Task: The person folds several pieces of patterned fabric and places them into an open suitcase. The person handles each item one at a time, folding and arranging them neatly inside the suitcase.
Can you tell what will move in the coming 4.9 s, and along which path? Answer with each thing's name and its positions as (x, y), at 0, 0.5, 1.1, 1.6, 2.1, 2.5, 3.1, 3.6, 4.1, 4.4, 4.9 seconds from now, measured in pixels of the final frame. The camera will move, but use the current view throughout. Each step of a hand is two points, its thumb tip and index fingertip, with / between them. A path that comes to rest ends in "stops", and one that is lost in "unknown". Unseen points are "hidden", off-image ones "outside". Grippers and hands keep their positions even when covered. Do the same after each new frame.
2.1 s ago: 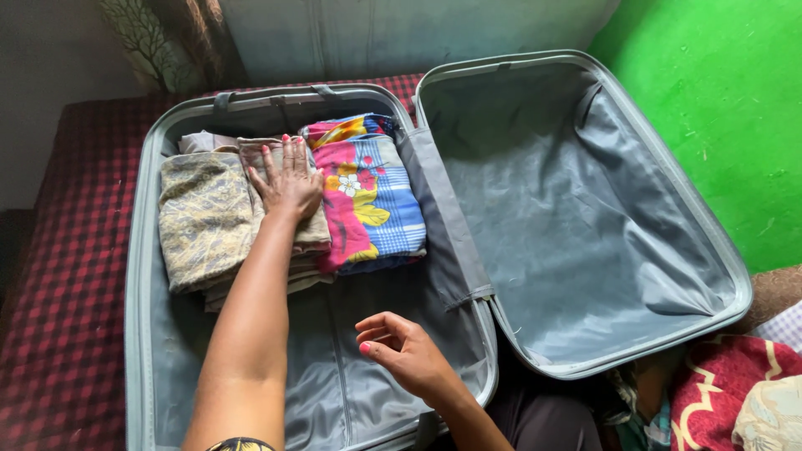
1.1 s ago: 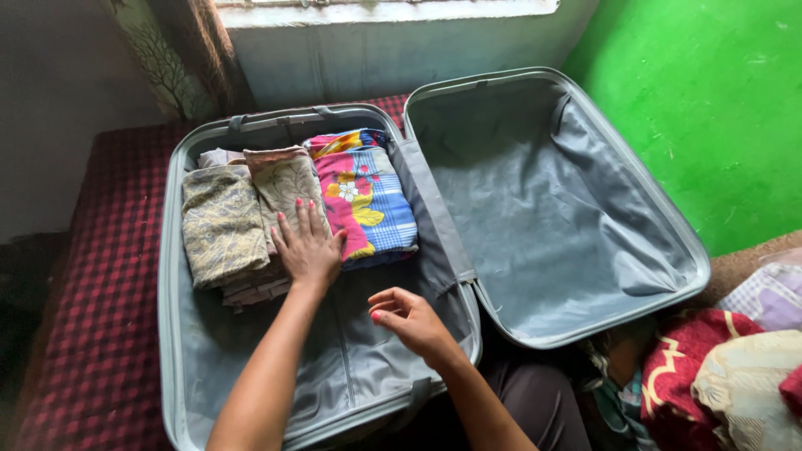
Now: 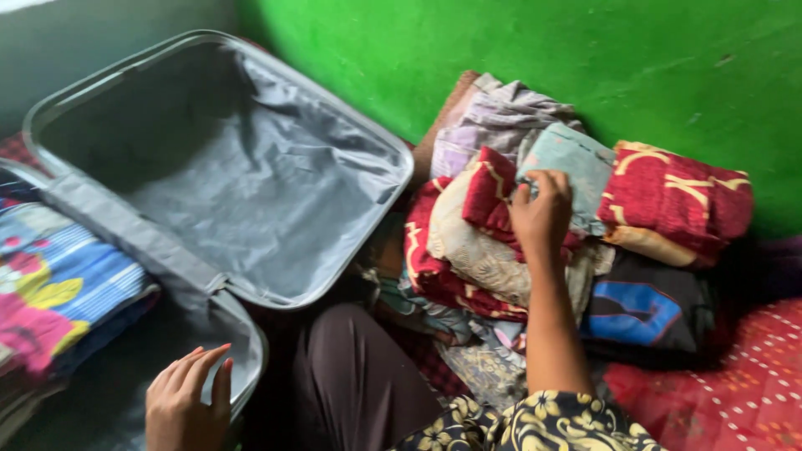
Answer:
red cloth with cream lattice pattern: (677, 198) (680, 196) (248, 306) outside outside outside outside outside outside outside outside
left hand: (225, 362)/(222, 348) (253, 360)/(249, 347) (180, 399)/(135, 365) outside outside outside outside outside outside outside outside
right hand: (527, 187)/(530, 176) (618, 204)/(630, 194) (355, 246)/(339, 253) (104, 335)/(79, 348) outside/(44, 393) (123, 359)/(103, 348) outside (144, 323)/(154, 319) (120, 327)/(126, 277) (101, 350)/(98, 341) (135, 321)/(113, 341)

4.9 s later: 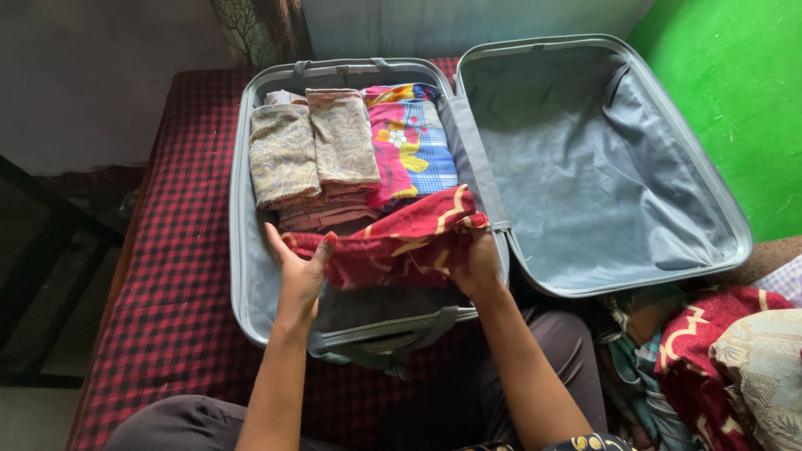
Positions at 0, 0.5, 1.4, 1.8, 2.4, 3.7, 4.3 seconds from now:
red cloth with cream lattice pattern: (391, 244) (388, 249) (400, 236) (387, 237) (381, 240) (385, 257) (400, 258)
left hand: (332, 237)/(265, 226) (336, 261)/(340, 253) (332, 239)/(344, 240) (295, 232)/(294, 228) (198, 223)/(192, 221) (308, 230)/(310, 225) (369, 256)/(371, 253)
right hand: (467, 217)/(448, 218) (443, 232)/(442, 195) (499, 199)/(472, 184) (469, 210)/(467, 200) (552, 205)/(543, 190) (443, 229)/(423, 237) (415, 266)/(406, 247)

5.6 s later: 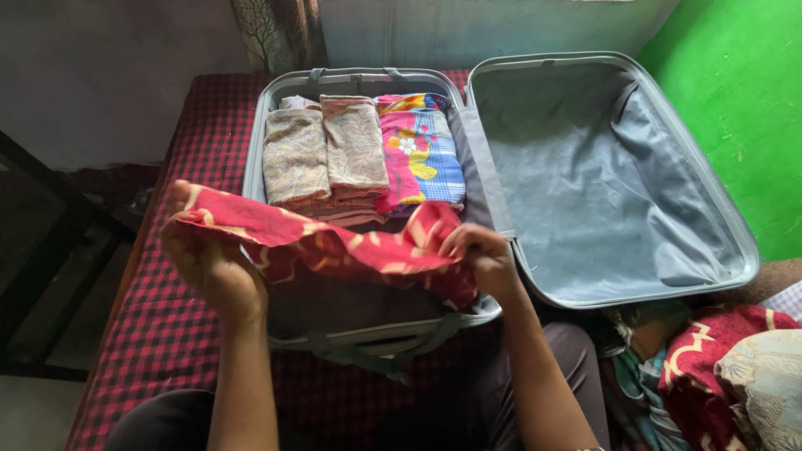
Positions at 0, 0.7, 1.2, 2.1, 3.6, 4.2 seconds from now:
red cloth with cream lattice pattern: (345, 248) (387, 295) (390, 291) (386, 305) (419, 269) (382, 241)
left hand: (211, 224)/(194, 211) (398, 262)/(413, 251) (378, 246)/(393, 238) (397, 262)/(407, 251) (364, 267)/(376, 257) (270, 227)/(263, 202)
right hand: (468, 260)/(459, 255) (445, 267)/(439, 235) (449, 235)/(450, 232) (424, 255)/(414, 243) (524, 206)/(514, 204) (527, 210)/(527, 207)

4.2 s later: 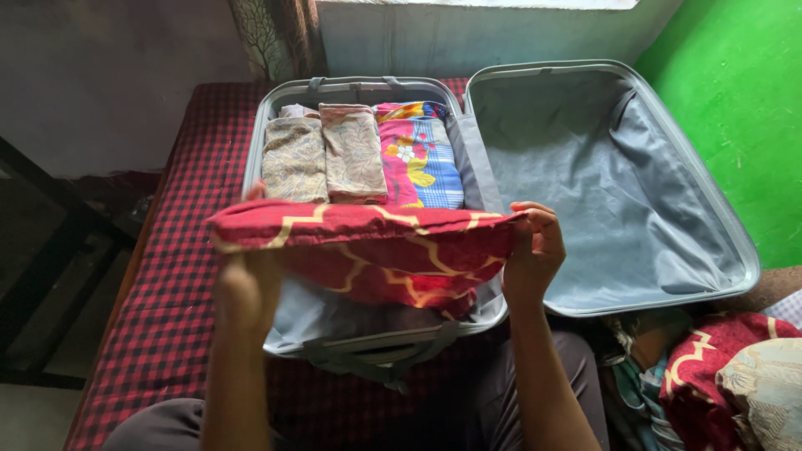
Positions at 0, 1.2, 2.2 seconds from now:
red cloth with cream lattice pattern: (376, 251) (401, 274) (348, 275)
left hand: (265, 237)/(258, 212) (340, 254)/(336, 238) (255, 235)/(269, 222)
right hand: (520, 219)/(520, 216) (422, 261)/(428, 259) (376, 334)/(376, 315)

